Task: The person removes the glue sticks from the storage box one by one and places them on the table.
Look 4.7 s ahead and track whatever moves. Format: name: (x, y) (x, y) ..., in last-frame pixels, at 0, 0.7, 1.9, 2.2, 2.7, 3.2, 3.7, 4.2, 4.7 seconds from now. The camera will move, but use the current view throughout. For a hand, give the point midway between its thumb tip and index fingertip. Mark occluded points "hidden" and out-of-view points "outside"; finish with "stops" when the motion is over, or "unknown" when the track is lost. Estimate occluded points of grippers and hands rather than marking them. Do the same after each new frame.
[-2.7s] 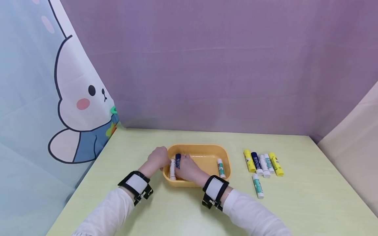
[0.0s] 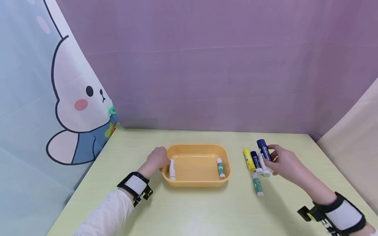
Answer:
dark blue glue stick: (265, 153) (267, 175) (265, 185) stops
right hand: (265, 155) (267, 177) (266, 186) (265, 185) (265, 185) (266, 185) (269, 166) (256, 136) (229, 119)

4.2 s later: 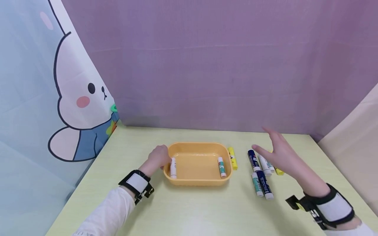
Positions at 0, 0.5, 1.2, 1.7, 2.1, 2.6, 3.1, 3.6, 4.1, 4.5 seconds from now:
white glue stick: (173, 168) (173, 168) (173, 168) (173, 168) (173, 168) (173, 166) (173, 165) (173, 165) (181, 164) (197, 155)
right hand: (257, 136) (231, 119) (190, 131) (179, 152) (176, 160) (171, 168) (171, 171) (171, 171) (178, 165) (193, 152)

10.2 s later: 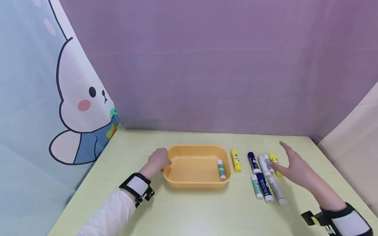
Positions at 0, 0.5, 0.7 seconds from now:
right hand: (274, 153) (245, 135) (228, 136)

